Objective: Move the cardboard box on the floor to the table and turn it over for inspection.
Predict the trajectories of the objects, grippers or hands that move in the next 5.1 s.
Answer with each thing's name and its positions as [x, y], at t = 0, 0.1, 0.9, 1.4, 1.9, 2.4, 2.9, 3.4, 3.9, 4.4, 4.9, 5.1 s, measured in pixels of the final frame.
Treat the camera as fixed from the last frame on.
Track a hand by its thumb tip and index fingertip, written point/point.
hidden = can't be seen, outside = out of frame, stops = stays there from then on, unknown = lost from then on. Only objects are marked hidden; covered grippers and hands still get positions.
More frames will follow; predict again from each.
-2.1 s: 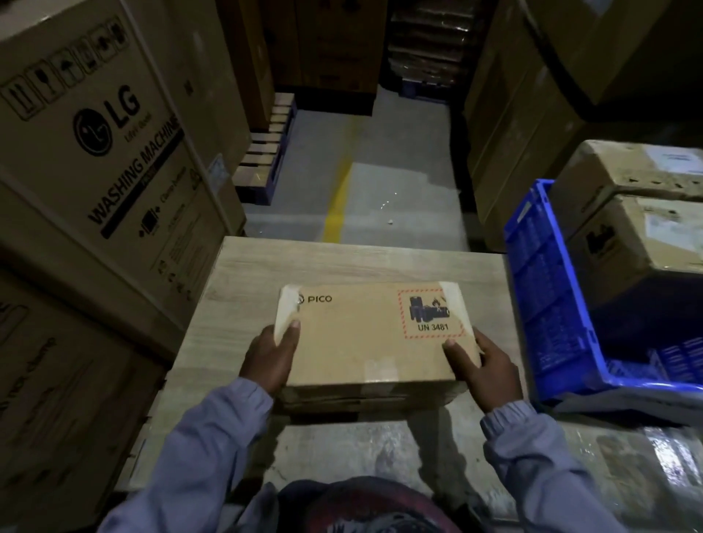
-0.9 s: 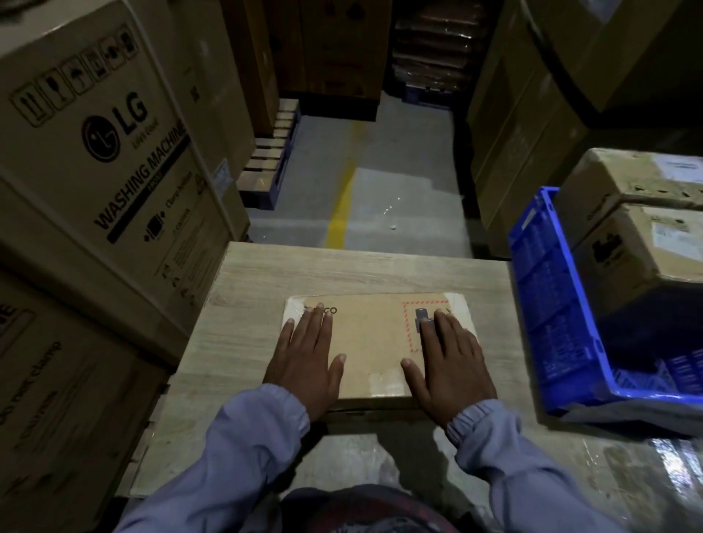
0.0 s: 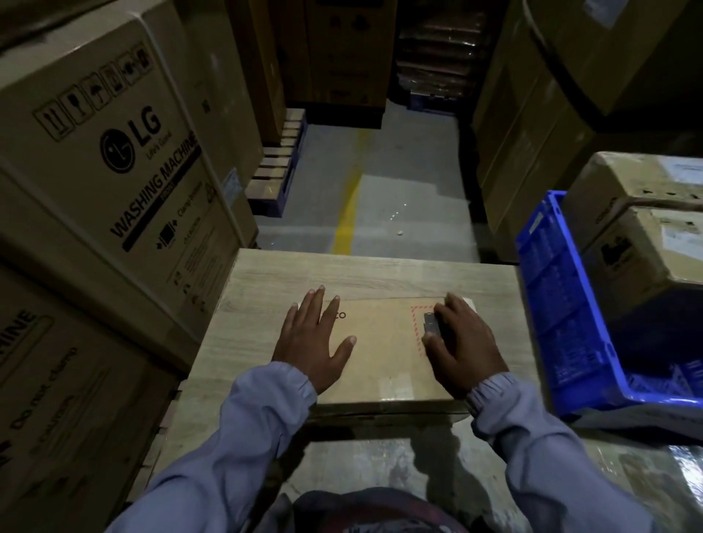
taped PICO cardboard box: [384, 356] [384, 356] [403, 347] [394, 347] [372, 352] [370, 350] [370, 350] [370, 350] [382, 349] [403, 334] [368, 339] [370, 353]
left hand: [351, 336]/[334, 299] [343, 340]/[323, 302] [336, 356]/[318, 327] [339, 309]/[335, 287] [305, 332]/[307, 316] [340, 349]/[345, 312] [349, 330]/[341, 293] [346, 326]/[322, 282] [328, 312]/[309, 291] [316, 326]/[298, 307] [292, 332]/[302, 326] [293, 348]/[301, 350]
right hand: [426, 332]/[437, 304] [443, 331]/[455, 305] [468, 343]/[474, 286] [412, 363]/[410, 320] [414, 354]/[431, 308] [380, 363]/[387, 325] [386, 343]/[394, 307] [403, 330]/[422, 284] [467, 328]/[449, 307] [433, 328]/[431, 284] [424, 351]/[446, 325] [427, 360]/[451, 327]

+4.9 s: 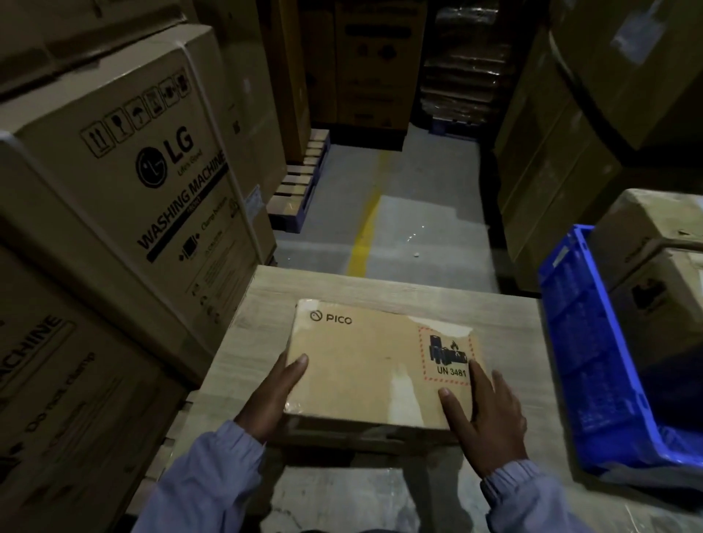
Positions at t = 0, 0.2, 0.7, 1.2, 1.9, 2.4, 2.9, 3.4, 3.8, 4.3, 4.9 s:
taped PICO cardboard box: [382, 371] [383, 385] [385, 388] [385, 388] [385, 388] [388, 390] [415, 372] [406, 372] [367, 374] [361, 376] [361, 376]
left hand: [305, 360]/[315, 353] [305, 376]/[313, 377] [343, 412]/[347, 369] [358, 398]/[353, 354] [359, 375]/[342, 325] [310, 384]/[301, 361] [335, 405]/[316, 367] [332, 353]/[323, 305] [319, 355]/[284, 303] [313, 363]/[285, 312] [336, 368]/[335, 324]
right hand: [440, 390]/[464, 361] [442, 398]/[468, 364] [411, 422]/[437, 381] [414, 402]/[432, 362] [417, 378]/[434, 330] [482, 400]/[474, 390] [468, 381]/[477, 318] [393, 431]/[387, 362] [389, 422]/[397, 360] [374, 412]/[380, 365] [377, 370]/[384, 338]

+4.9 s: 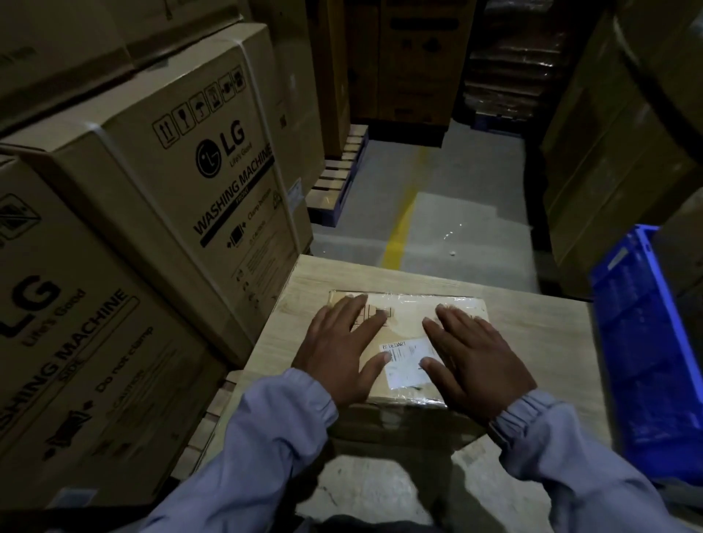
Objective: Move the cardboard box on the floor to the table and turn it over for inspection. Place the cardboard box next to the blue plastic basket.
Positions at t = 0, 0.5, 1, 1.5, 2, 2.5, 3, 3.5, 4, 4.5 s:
taped PICO cardboard box: [404, 363] [404, 363] [407, 368] [424, 357] [430, 380] [435, 384] [428, 390] [412, 399] [454, 360] [532, 313]
left hand: [384, 352]/[383, 310] [376, 326]/[357, 284] [345, 312]/[353, 331] [343, 313]/[352, 332] [369, 405]/[366, 410] [394, 348]/[379, 293] [397, 347]/[383, 308] [364, 386]/[337, 365] [394, 343]/[388, 342] [491, 302]/[480, 298]
right hand: [425, 356]/[430, 327] [436, 339]/[448, 297] [468, 329]/[469, 333] [498, 347]/[500, 364] [489, 438]/[509, 425] [466, 460]/[518, 466] [428, 465]/[452, 447] [480, 446]/[488, 413] [529, 386]/[545, 367] [602, 320]/[611, 316]

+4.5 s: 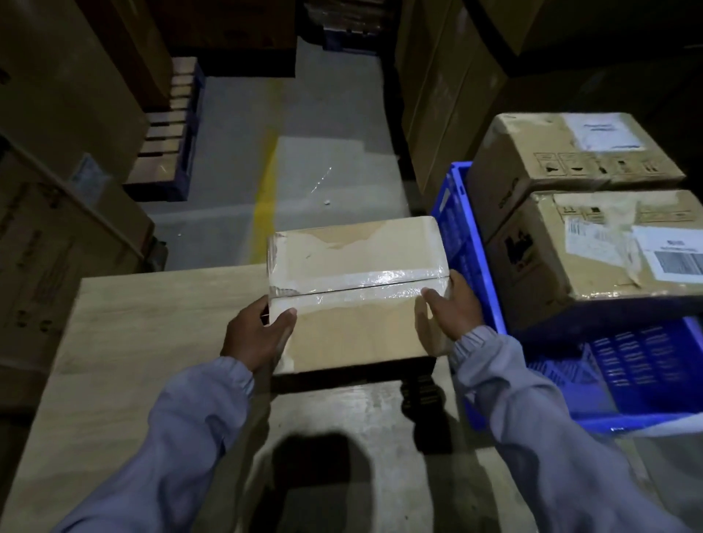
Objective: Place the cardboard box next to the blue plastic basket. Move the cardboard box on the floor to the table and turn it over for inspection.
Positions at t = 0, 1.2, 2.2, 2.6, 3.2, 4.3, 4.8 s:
taped PICO cardboard box: [358, 297] [384, 282] stops
left hand: [297, 310]/[290, 304] [320, 308]/[299, 271] [350, 478]/[321, 424] outside outside unknown
right hand: [420, 292]/[431, 280] [397, 298]/[413, 267] [396, 442]/[413, 390] outside outside unknown

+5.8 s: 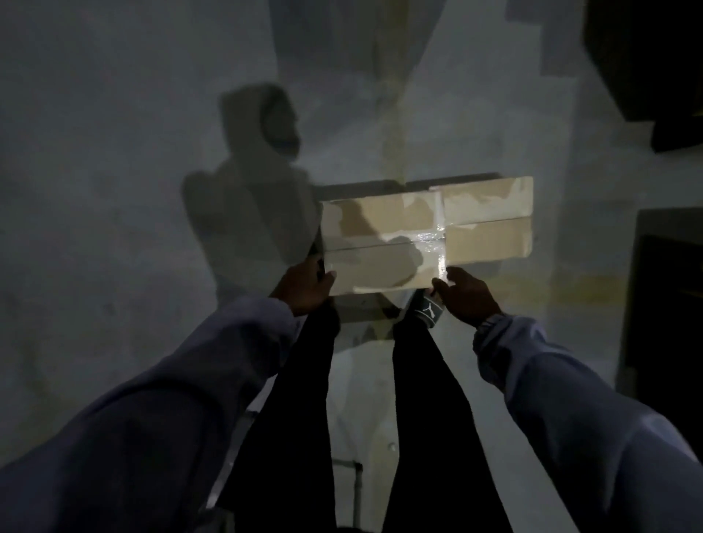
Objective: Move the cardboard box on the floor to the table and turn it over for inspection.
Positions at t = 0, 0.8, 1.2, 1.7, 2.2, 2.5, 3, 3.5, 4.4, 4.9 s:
taped PICO cardboard box: [382, 244] [384, 247] [435, 240] [585, 264] outside outside outside outside outside outside
left hand: [331, 273]/[318, 274] [348, 268]/[331, 262] [411, 276]/[358, 250] outside/[547, 332] outside outside outside outside outside outside
right hand: [431, 283]/[449, 281] [438, 257]/[453, 258] [542, 296]/[552, 295] outside outside outside outside outside outside outside

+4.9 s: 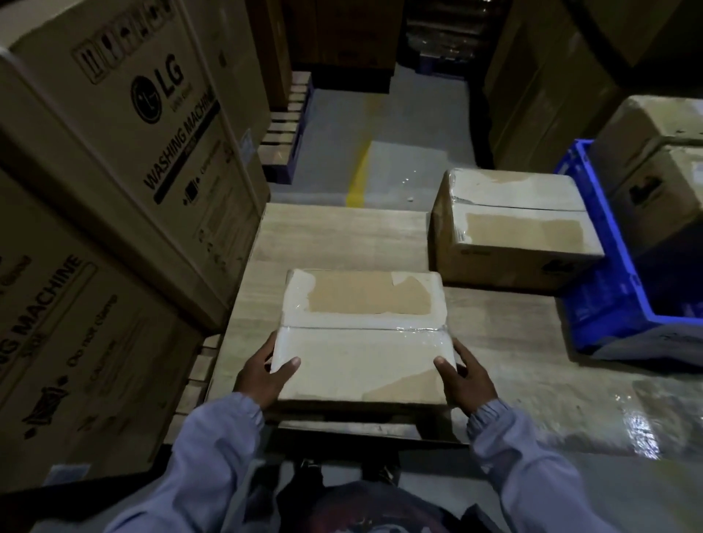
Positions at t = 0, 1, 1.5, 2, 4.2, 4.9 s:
taped PICO cardboard box: [364, 339] [365, 338] [367, 322] [364, 324] [361, 346] [358, 337]
left hand: [300, 359]/[288, 334] [276, 317]/[281, 298] [269, 306]/[280, 309] [256, 323]/[290, 325] [251, 314]/[279, 331] [270, 325]/[280, 321]
right hand: [436, 358]/[445, 342] [453, 337]/[455, 318] [472, 324]/[453, 326] [466, 347]/[443, 357] [462, 346]/[456, 324] [452, 358]/[448, 328]

